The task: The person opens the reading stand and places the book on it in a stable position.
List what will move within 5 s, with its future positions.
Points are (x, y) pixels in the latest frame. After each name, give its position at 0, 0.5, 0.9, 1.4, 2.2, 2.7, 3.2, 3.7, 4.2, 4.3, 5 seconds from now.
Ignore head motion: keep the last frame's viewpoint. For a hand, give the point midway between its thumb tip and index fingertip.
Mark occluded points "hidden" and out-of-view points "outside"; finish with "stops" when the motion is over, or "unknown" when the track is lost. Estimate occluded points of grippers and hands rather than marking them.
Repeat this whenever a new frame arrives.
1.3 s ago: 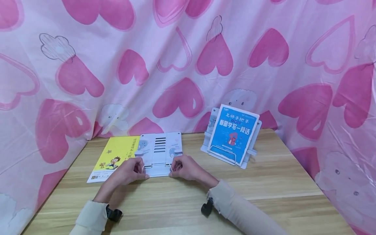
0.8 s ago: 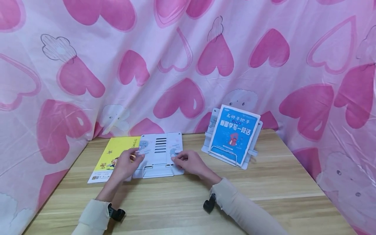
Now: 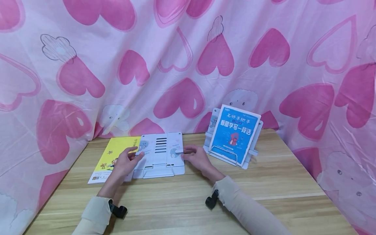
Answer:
left hand: (139, 151) (135, 150) (134, 147) (132, 145) (131, 144) (132, 145) (134, 145) (136, 149) (139, 147) (140, 147) (146, 145)
right hand: (182, 152) (182, 149) (183, 147) (185, 144) (185, 147) (185, 150) (184, 157) (183, 160) (181, 162) (180, 163) (170, 170)

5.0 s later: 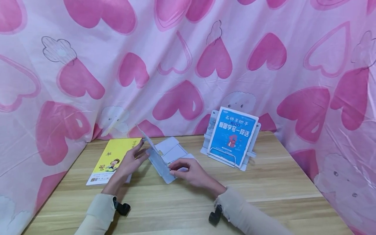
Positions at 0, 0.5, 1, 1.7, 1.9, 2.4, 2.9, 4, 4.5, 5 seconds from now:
light blue folding reading stand: (154, 151) (153, 149) (152, 148) (153, 148) (155, 148) (158, 147) (160, 147) (167, 148) stops
left hand: (145, 146) (151, 146) (141, 137) (147, 144) (149, 145) (153, 145) (155, 147) (167, 149) (160, 134) (167, 131)
right hand: (169, 171) (161, 174) (170, 165) (177, 167) (176, 169) (177, 165) (175, 163) (172, 165) (157, 180) (154, 176)

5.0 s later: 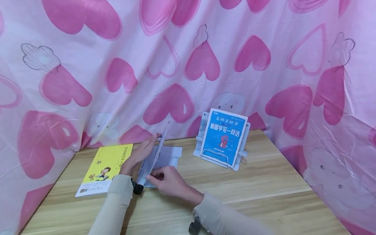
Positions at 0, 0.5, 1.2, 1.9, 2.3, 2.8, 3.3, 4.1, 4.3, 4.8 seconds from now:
left hand: (159, 135) (159, 136) (155, 140) (151, 141) (146, 143) (142, 144) (138, 145) (131, 149) (131, 150) (132, 153)
right hand: (146, 182) (147, 181) (150, 182) (161, 181) (166, 177) (167, 173) (170, 171) (179, 161) (180, 159) (184, 155)

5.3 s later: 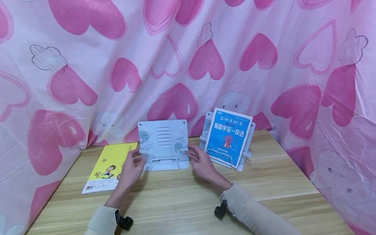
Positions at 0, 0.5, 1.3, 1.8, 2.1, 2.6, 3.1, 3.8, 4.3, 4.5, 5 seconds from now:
left hand: (141, 154) (147, 154) (147, 155) (144, 156) (142, 154) (131, 153) (106, 162) (99, 166) (96, 167) (96, 168) (92, 163)
right hand: (188, 153) (189, 153) (188, 149) (187, 150) (187, 150) (183, 150) (160, 166) (133, 180) stops

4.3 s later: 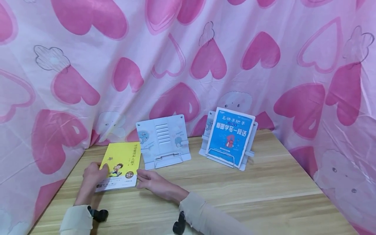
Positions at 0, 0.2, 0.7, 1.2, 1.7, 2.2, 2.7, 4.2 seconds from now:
yellow book: (119, 164) (119, 164) (119, 161) (116, 156) (113, 149) (121, 144) (128, 140) (150, 121)
left hand: (99, 166) (98, 167) (95, 162) (91, 158) (91, 154) (99, 150) (107, 146) (133, 129)
right hand: (135, 179) (135, 179) (135, 180) (136, 176) (136, 174) (143, 163) (150, 156) (175, 130)

